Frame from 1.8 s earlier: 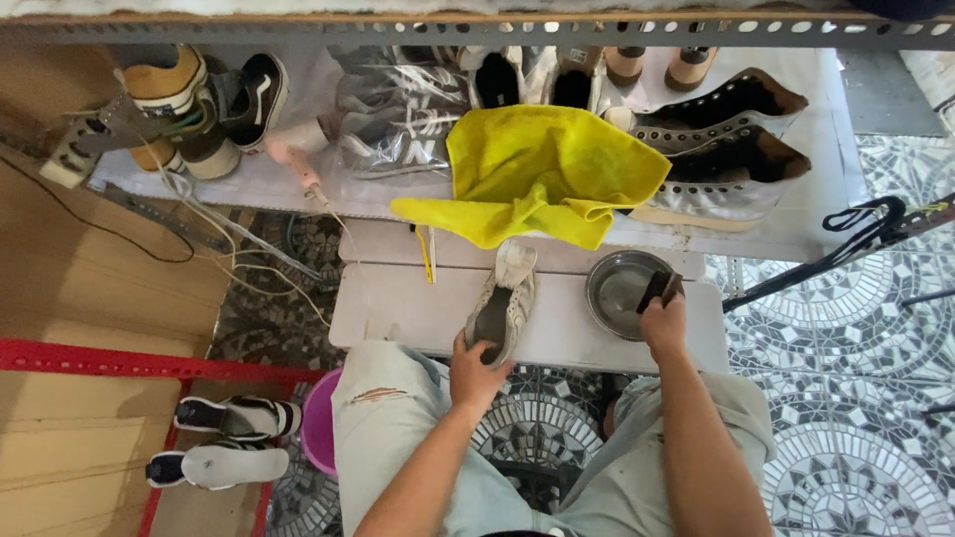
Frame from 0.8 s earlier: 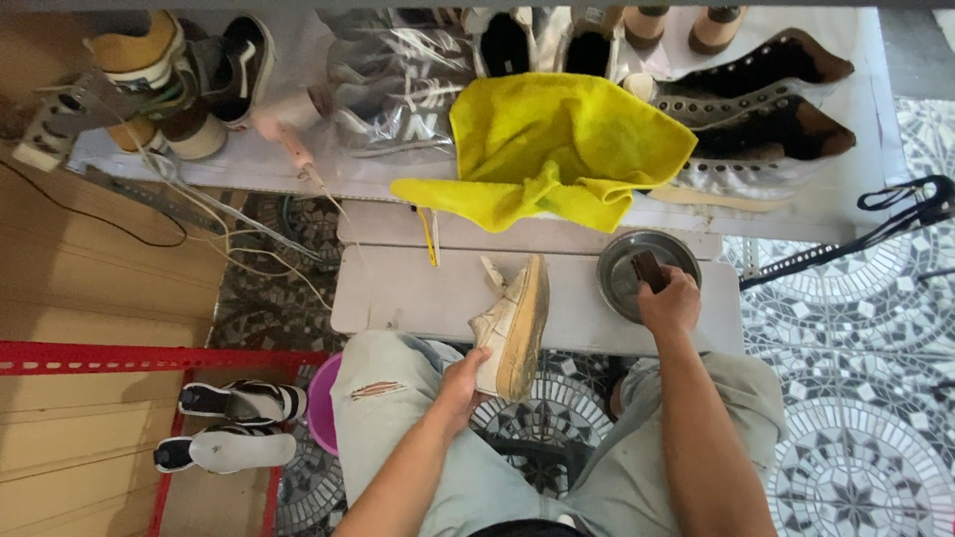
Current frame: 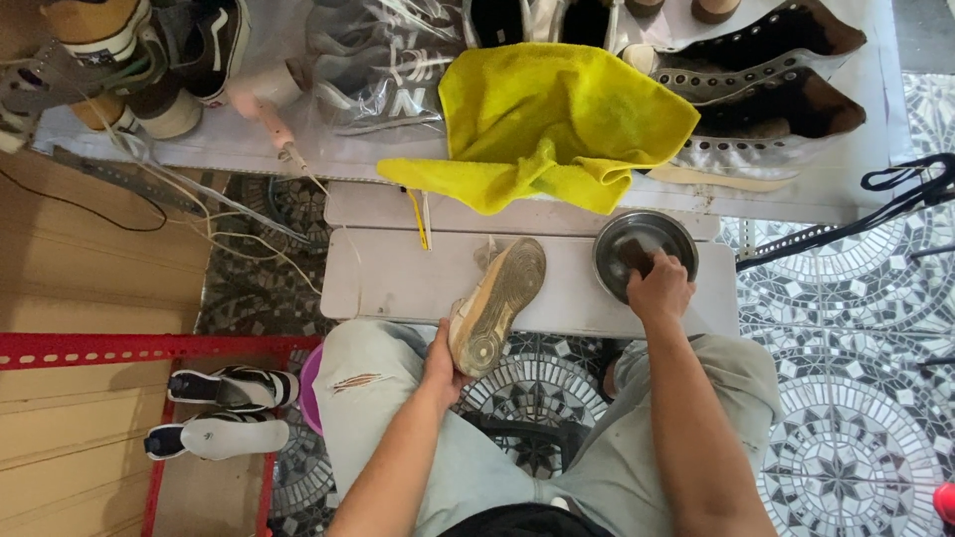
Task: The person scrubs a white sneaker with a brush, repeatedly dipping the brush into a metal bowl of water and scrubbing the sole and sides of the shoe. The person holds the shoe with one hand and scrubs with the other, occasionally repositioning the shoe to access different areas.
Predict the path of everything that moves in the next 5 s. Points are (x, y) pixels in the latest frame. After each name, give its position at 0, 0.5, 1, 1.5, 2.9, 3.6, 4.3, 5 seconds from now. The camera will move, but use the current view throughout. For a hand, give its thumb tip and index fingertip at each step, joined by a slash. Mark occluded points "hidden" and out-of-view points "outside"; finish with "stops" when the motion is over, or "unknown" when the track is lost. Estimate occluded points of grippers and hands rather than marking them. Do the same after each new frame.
dark brown scrub brush: (637, 260) (648, 258) (642, 265) (656, 252) (500, 312) (503, 298) (529, 299) (542, 296)
right hand: (636, 270)/(652, 255) (642, 272)/(660, 258) (645, 274)/(661, 259) (647, 264)/(670, 258) (505, 316)/(522, 302) (505, 311)/(522, 295) (522, 305)/(538, 292) (539, 305)/(555, 296)

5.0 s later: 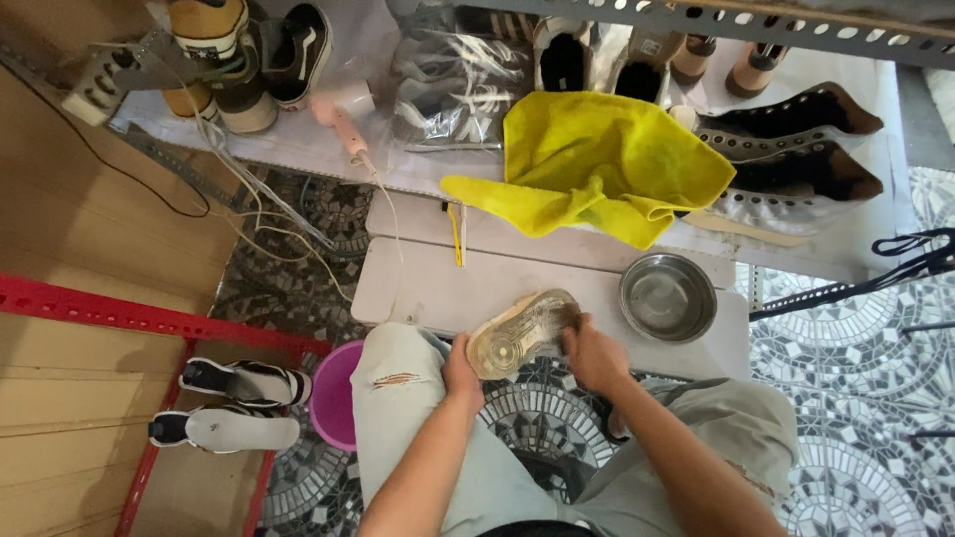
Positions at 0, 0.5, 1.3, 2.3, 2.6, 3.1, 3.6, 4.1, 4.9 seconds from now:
dark brown scrub brush: (569, 322) (556, 324) (573, 316) (571, 315) (585, 325) (548, 330) (550, 329) (559, 332) (533, 330)
left hand: (474, 335)/(480, 340) (466, 329)/(475, 334) (498, 373)/(489, 310) (501, 368)/(487, 313) (506, 392)/(504, 335) (493, 392)/(484, 329) stops
right hand: (567, 329)/(580, 324) (561, 331)/(571, 327) (565, 322)/(585, 322) (565, 322)/(586, 313) (579, 333)/(594, 335) (555, 334)/(566, 334) (558, 333)/(571, 336) (563, 339)/(578, 332) (542, 332)/(557, 325)

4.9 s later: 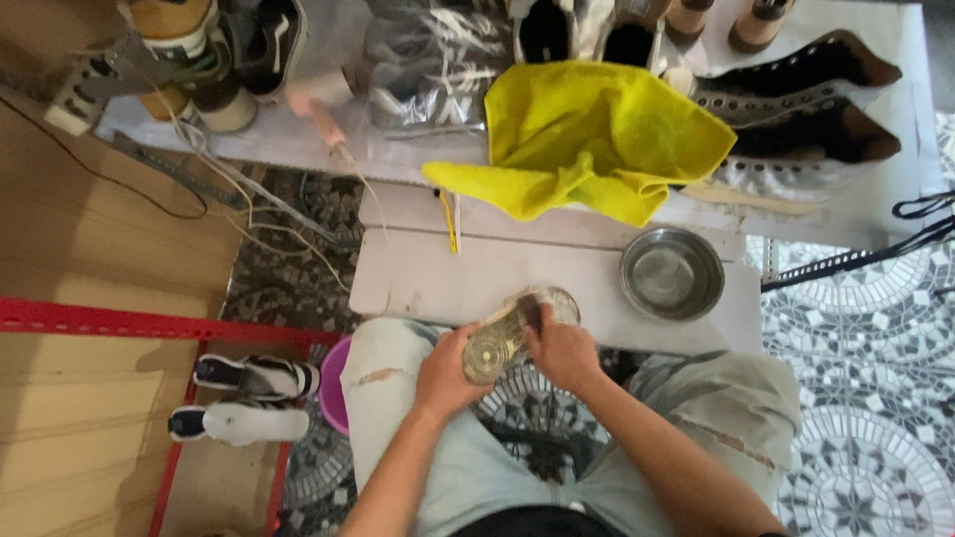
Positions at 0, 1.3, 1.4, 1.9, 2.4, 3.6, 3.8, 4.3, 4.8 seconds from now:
dark brown scrub brush: (530, 313) (561, 312) (582, 306) (582, 308) (567, 279) (546, 313) (566, 301) (541, 282) (564, 295)
right hand: (538, 315)/(555, 307) (564, 319)/(578, 318) (568, 323)/(581, 323) (570, 322)/(584, 319) (555, 297)/(567, 295) (559, 313)/(569, 313) (558, 306)/(571, 306) (529, 293)/(546, 287) (553, 302)/(573, 294)

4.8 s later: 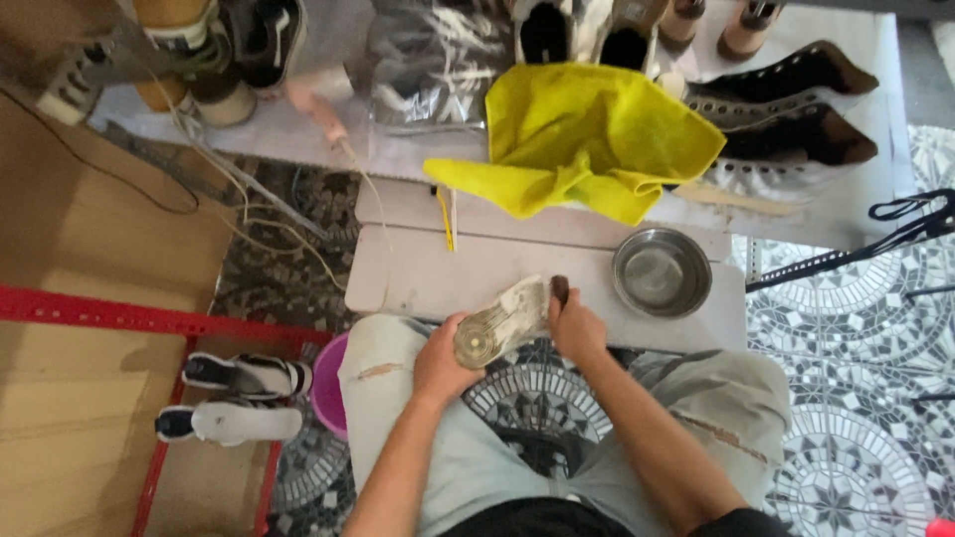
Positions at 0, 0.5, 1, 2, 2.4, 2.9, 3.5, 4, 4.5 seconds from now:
white sneaker with tan sole: (507, 319) (507, 318) (521, 301) (524, 305) (518, 297) (517, 291) stops
dark brown scrub brush: (560, 292) (561, 300) (622, 297) (583, 307) (569, 301) (567, 277) (581, 283) (575, 291) (580, 291)
left hand: (483, 368)/(468, 313) (485, 365)/(467, 308) (474, 328)/(471, 278) (479, 332)/(470, 283) (479, 324)/(468, 277) (483, 325)/(467, 278) (478, 322)/(464, 276) (481, 322)/(461, 274) (474, 321)/(456, 271)
right hand: (549, 299)/(568, 291) (557, 305)/(568, 303) (611, 302)/(625, 314) (572, 316)/(587, 317) (568, 306)/(583, 306) (562, 285)/(575, 297) (572, 288)/(587, 293) (563, 292)/(580, 295) (571, 296)/(588, 296)

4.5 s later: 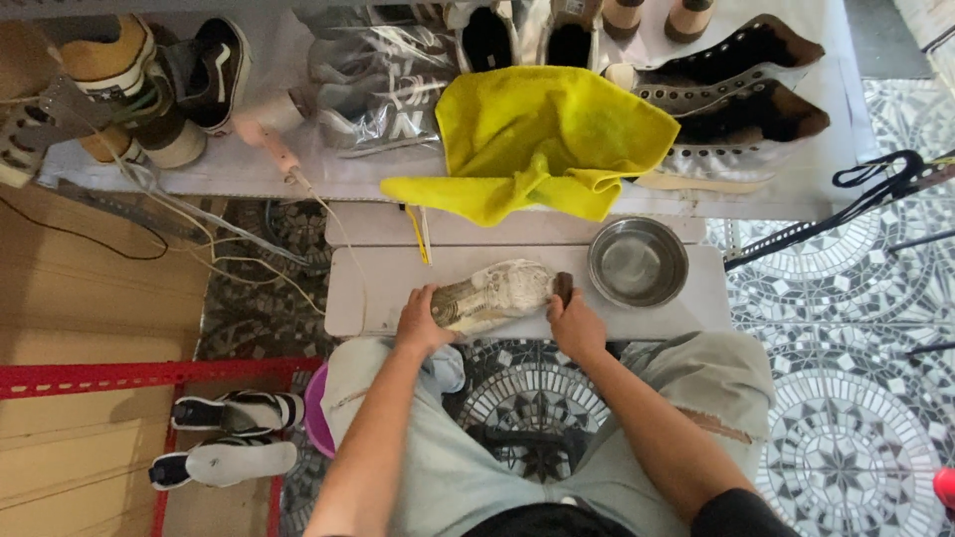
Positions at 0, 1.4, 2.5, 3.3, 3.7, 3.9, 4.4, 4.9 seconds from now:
white sneaker with tan sole: (494, 297) (504, 309) (521, 297) stops
dark brown scrub brush: (563, 288) (621, 260) (635, 258) (596, 269) (500, 292) (497, 297) (530, 275) (520, 281)
left hand: (459, 330)/(436, 282) (477, 354)/(445, 309) (498, 339)/(473, 294) (501, 341)/(479, 298) (500, 343)/(481, 299) (502, 345)/(480, 302) stops
right hand: (554, 295)/(571, 292) (606, 274)/(624, 279) (633, 266)/(653, 259) (590, 267)/(602, 268) (506, 299)/(520, 287) (502, 304)/(519, 287) (521, 297)/(541, 277) (517, 306)/(533, 294)

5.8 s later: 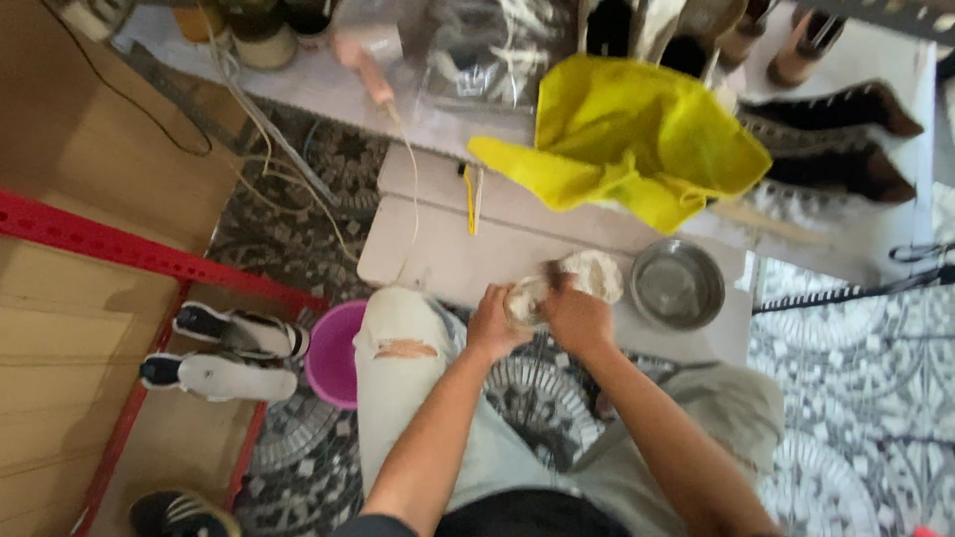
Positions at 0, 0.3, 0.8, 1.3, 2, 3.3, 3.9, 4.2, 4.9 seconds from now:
dark brown scrub brush: (555, 277) (595, 283) (600, 278) (581, 272) (555, 287) (567, 288) (534, 286) (527, 299) (581, 273)
left hand: (531, 333)/(516, 297) (528, 335)/(514, 288) (510, 332)/(500, 288) (509, 335)/(498, 293) (512, 336)/(500, 293) stops
right hand: (549, 308)/(566, 288) (577, 301)/(598, 292) (585, 299)/(601, 295) (568, 293)/(585, 285) (550, 302)/(572, 287) (556, 314)/(572, 305) (536, 301)/(558, 286) (540, 314)/(554, 296) (571, 296)/(588, 283)

